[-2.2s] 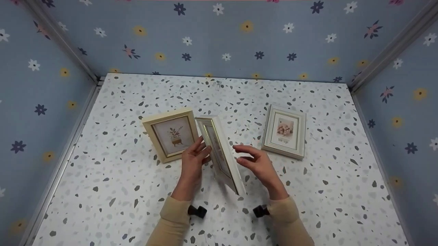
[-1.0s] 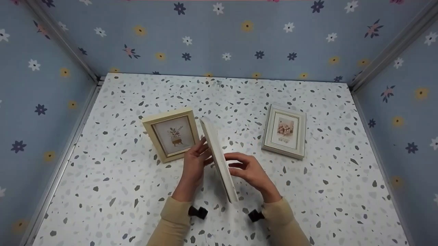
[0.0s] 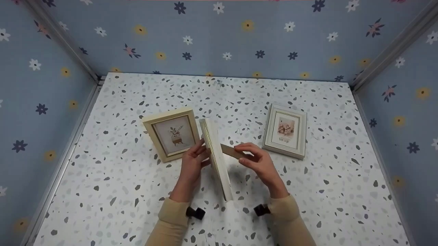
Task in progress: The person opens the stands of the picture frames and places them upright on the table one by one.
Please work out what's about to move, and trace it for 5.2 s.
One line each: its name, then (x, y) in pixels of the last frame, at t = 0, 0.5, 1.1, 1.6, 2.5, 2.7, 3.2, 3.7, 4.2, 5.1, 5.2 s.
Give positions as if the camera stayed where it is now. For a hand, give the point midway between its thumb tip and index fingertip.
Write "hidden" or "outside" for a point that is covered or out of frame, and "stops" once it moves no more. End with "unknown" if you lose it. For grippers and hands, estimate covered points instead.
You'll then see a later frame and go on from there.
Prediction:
silver picture frame with potted plant print: (217, 160) (220, 157) (223, 153) (224, 153) (229, 150) (229, 149) (232, 145) (236, 139) (238, 132) stops
left hand: (203, 140) (204, 141) (205, 140) (204, 140) (203, 141) (203, 142) (205, 139) (209, 132) (211, 124) stops
right hand: (233, 151) (236, 150) (234, 150) (235, 149) (250, 142) (249, 141) (251, 138) (255, 133) (256, 129) (252, 127) (252, 128)

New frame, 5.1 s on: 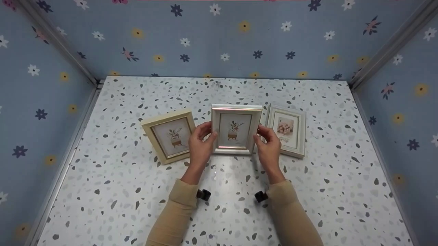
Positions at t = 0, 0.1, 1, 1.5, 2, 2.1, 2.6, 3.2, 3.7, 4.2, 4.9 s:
left hand: (209, 125) (209, 126) (205, 130) (205, 137) (227, 144) (232, 145) (256, 147) (269, 146) (271, 143) (270, 140) (267, 142)
right hand: (251, 128) (251, 128) (256, 132) (268, 136) (283, 142) (285, 143) (296, 144) (300, 141) (302, 134) stops

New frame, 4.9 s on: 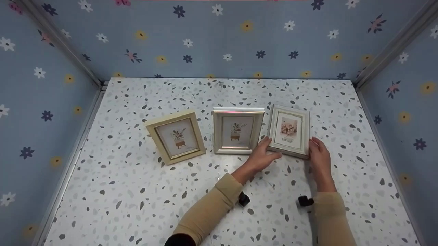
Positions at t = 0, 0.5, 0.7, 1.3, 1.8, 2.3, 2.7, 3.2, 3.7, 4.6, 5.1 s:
white picture frame with pink flower print: (289, 131) (292, 130) (294, 129) (304, 128) (310, 131) (314, 133) (313, 135) (315, 140) (310, 145) (319, 159) (320, 159)
left hand: (270, 142) (273, 146) (273, 147) (274, 148) (276, 146) (275, 148) (273, 146) (274, 148) (274, 152) (269, 147) (269, 144)
right hand: (307, 135) (309, 136) (311, 136) (312, 138) (318, 139) (320, 141) (319, 144) (317, 146) (310, 146) (305, 148) (308, 147)

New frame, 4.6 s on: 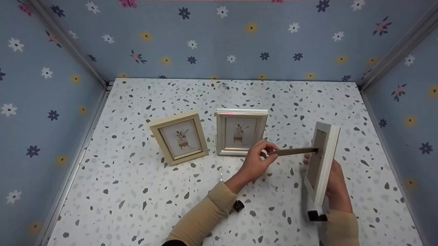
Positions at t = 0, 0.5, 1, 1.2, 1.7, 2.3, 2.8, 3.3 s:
white picture frame with pink flower print: (322, 162) (324, 161) (317, 154) (318, 152) (313, 143) (310, 138) (308, 135) (305, 136)
left hand: (272, 149) (272, 146) (268, 142) (270, 143) (276, 148) (278, 145) (279, 139) (278, 140)
right hand: (308, 150) (312, 149) (318, 152) (320, 152) (321, 150) (322, 147) (319, 144) (317, 145)

